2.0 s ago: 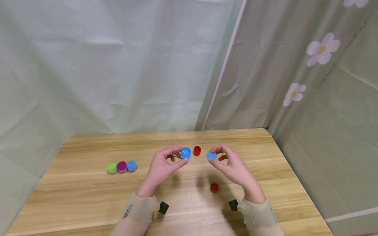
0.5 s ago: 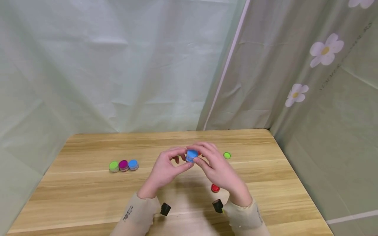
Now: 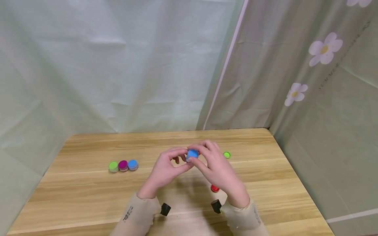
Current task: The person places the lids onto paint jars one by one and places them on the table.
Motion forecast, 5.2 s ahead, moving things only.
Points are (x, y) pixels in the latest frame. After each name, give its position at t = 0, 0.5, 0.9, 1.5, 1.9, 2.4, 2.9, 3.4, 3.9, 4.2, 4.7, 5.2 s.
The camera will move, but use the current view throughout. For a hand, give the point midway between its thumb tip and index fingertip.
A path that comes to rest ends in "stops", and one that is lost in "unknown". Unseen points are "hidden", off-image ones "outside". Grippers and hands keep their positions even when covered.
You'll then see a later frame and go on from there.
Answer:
right hand: (181, 155) (183, 157) (185, 160) (188, 150) (186, 155) (184, 158) (187, 153) (190, 152) (193, 153) (189, 153) (187, 157) (186, 159)

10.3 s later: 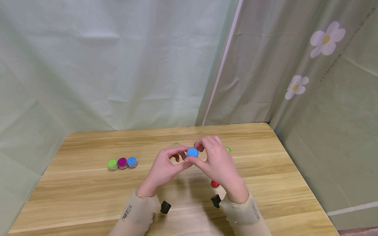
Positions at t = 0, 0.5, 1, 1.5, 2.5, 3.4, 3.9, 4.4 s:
blue paint jar: (191, 155) (190, 158) (189, 159) (189, 159) (159, 151) (144, 162) stops
blue jar lid: (193, 152) (191, 155) (189, 157) (189, 157) (158, 147) (144, 159) stops
left hand: (188, 158) (186, 158) (186, 159) (186, 159) (155, 149) (139, 160) (139, 158) (154, 151)
right hand: (184, 154) (182, 153) (180, 156) (179, 157) (189, 147) (189, 149) (189, 150) (202, 147)

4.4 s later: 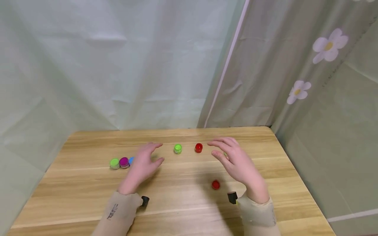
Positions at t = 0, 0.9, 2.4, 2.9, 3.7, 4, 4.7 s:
green paint jar: (178, 149) (178, 148) (169, 147) (171, 147) (172, 148) (175, 148) (181, 152)
green jar lid: (226, 153) (226, 153) (227, 152) (225, 154) (216, 148) (211, 144) (184, 149)
left hand: (155, 151) (172, 148) (169, 152) (172, 153) (173, 153) (175, 153) (182, 157)
right hand: (203, 149) (225, 150) (219, 150) (216, 154) (213, 150) (201, 146) (176, 151)

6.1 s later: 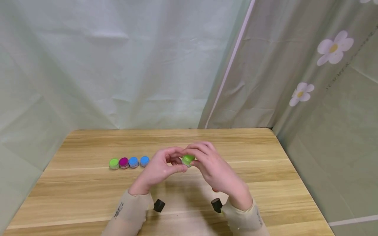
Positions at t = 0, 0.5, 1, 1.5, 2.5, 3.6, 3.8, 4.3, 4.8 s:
right hand: (180, 159) (181, 153) (182, 152) (181, 156) (186, 151) (182, 159) (182, 162) (182, 164) (182, 152)

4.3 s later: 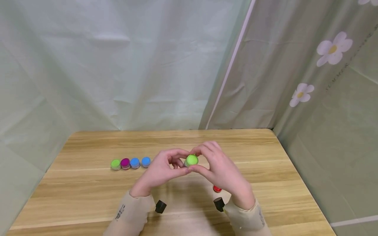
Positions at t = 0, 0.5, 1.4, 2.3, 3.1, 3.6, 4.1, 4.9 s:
green paint jar: (190, 163) (188, 161) (188, 163) (187, 163) (187, 163) (188, 163) (188, 163) (177, 154)
green jar lid: (192, 159) (189, 157) (191, 158) (188, 158) (189, 159) (190, 159) (190, 159) (176, 150)
left hand: (185, 164) (183, 162) (185, 163) (183, 162) (184, 163) (184, 163) (184, 163) (173, 153)
right hand: (183, 164) (183, 152) (181, 160) (180, 155) (179, 160) (179, 161) (179, 160) (192, 149)

